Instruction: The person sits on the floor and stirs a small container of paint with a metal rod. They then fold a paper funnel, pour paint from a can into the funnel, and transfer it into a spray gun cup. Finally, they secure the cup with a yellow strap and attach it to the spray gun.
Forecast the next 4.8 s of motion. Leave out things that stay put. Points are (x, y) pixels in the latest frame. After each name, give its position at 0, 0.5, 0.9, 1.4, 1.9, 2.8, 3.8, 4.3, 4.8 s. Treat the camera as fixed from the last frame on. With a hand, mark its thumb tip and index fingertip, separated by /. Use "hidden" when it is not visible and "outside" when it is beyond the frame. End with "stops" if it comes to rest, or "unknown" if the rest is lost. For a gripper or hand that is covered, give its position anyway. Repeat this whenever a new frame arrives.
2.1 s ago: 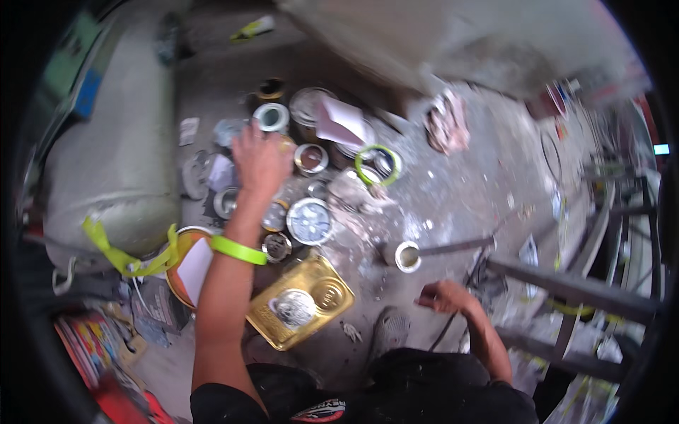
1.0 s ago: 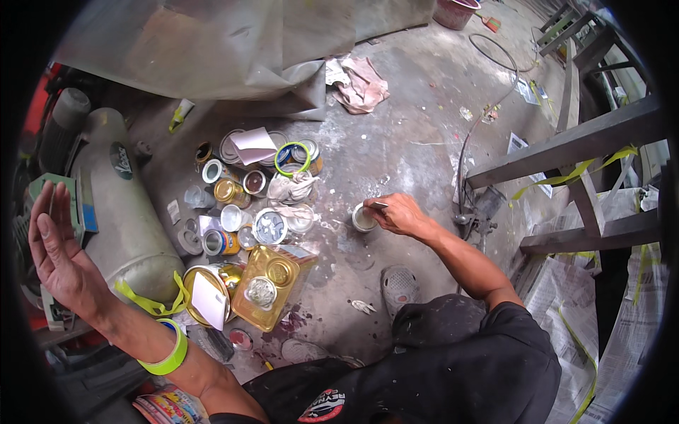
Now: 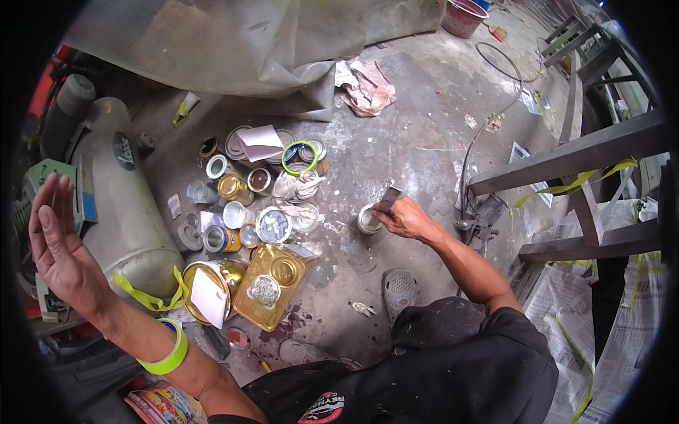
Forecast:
left hand: (44, 216)/(50, 186) (48, 215)/(52, 185) (48, 215)/(52, 185) (49, 212)/(54, 182) (51, 209)/(56, 180) (58, 206)/(60, 177) (64, 202)/(62, 178) stops

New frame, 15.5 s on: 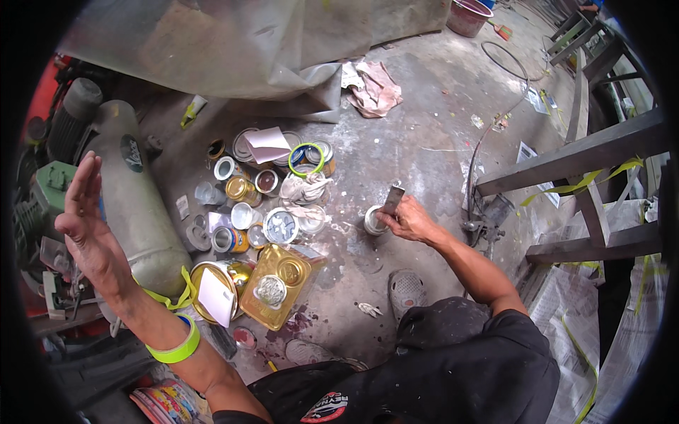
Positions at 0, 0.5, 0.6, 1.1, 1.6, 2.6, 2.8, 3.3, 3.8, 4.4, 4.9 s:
flat metal stirring ruler: (392, 202) (408, 177) (407, 177) (405, 172) (304, 234) (294, 231) stops
stained white rag: (304, 189) (304, 189) (304, 189) (304, 189) (304, 189) (290, 136) (295, 130) (436, 129) (323, 170) (233, 219) (382, 195)
left hand: (59, 230)/(87, 161) (57, 230)/(84, 163) (58, 230)/(84, 163) (63, 228)/(90, 163) (76, 219)/(103, 167) (136, 188)/(200, 144) (204, 163)/(291, 125) (402, 193)/(390, 158) (336, 178)/(300, 156) (206, 202)/(224, 198) (378, 192)/(383, 169)
right hand: (380, 217)/(384, 215) (392, 182)/(395, 185) (392, 182)/(395, 185) (386, 180)/(387, 181) (306, 231)/(288, 227) (300, 167)/(301, 147) (280, 167)/(288, 127) (450, 85)/(419, 102) (353, 200)/(312, 169) (388, 147)/(367, 147) (379, 199)/(360, 159)

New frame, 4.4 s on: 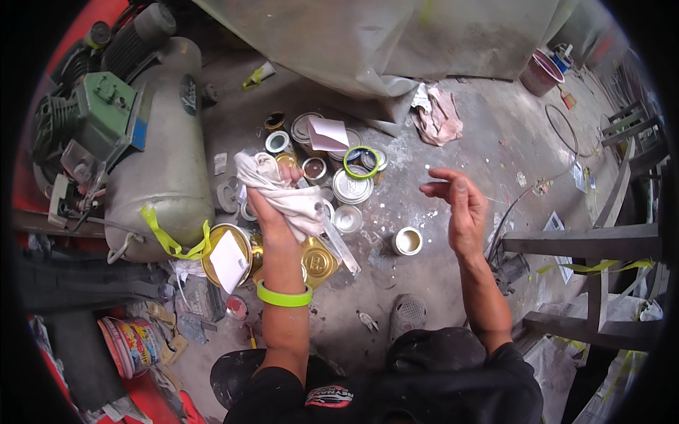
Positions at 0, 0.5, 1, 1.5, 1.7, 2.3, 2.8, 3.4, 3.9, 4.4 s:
stained white rag: (281, 193) (431, 222) (360, 191) (349, 188) stops
left hand: (262, 168)/(280, 171) (430, 218)/(439, 198) (442, 222)/(425, 181) (436, 211)/(434, 186) (389, 177)/(378, 163) (237, 287)/(222, 290) (239, 276)/(217, 276) (230, 277)/(239, 276) (235, 276)/(243, 276) (221, 280)/(232, 278)
right hand: (455, 181)/(434, 173) (434, 225)/(426, 182) (350, 193)/(355, 160) (390, 213)/(392, 189) (423, 198)/(425, 188) (392, 209)/(394, 200) (341, 225)/(343, 211) (238, 265)/(226, 235) (238, 288)/(226, 242) (235, 262)/(240, 248)

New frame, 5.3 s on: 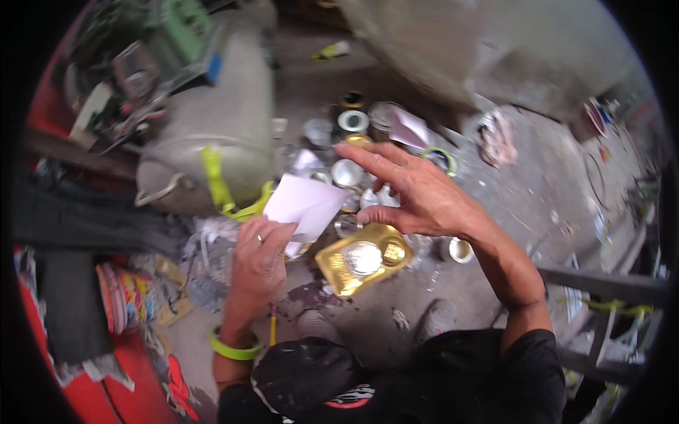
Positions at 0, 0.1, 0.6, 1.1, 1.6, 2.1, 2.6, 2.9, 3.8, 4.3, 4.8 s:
white paper funnel sheet: (304, 206) (360, 184) (522, 253) (498, 289) (494, 259) (502, 214) (492, 211) (495, 206) (483, 184) (498, 206) (495, 202)
spray gun with metal cup: (535, 296) (535, 296) (535, 296) (535, 296) (524, 305) (518, 267) (518, 265) (497, 267) (498, 253) (504, 271) (504, 266)
round metal spray cup lid: hidden hidden hidden hidden hidden (514, 245) (527, 242) (517, 247) hidden hidden hidden
left hand: (286, 243)/(293, 229) (333, 233)/(355, 214) (526, 264)/(535, 232) (490, 285)/(483, 279) (482, 269)/(493, 253) (513, 284)/(502, 228) (501, 270)/(493, 223) (498, 272)/(495, 220) (482, 276)/(486, 214) (482, 290)/(496, 236) (486, 289)/(495, 229)
right hand: (370, 216)/(352, 159) (418, 234)/(402, 178) (504, 275)/(494, 273) (490, 306)/(487, 301) (512, 308)/(509, 310) (478, 306)/(487, 290) (517, 268)/(529, 225) (508, 248)/(517, 222) (434, 311)/(440, 302) (535, 225)/(543, 208) (512, 230)/(514, 214)

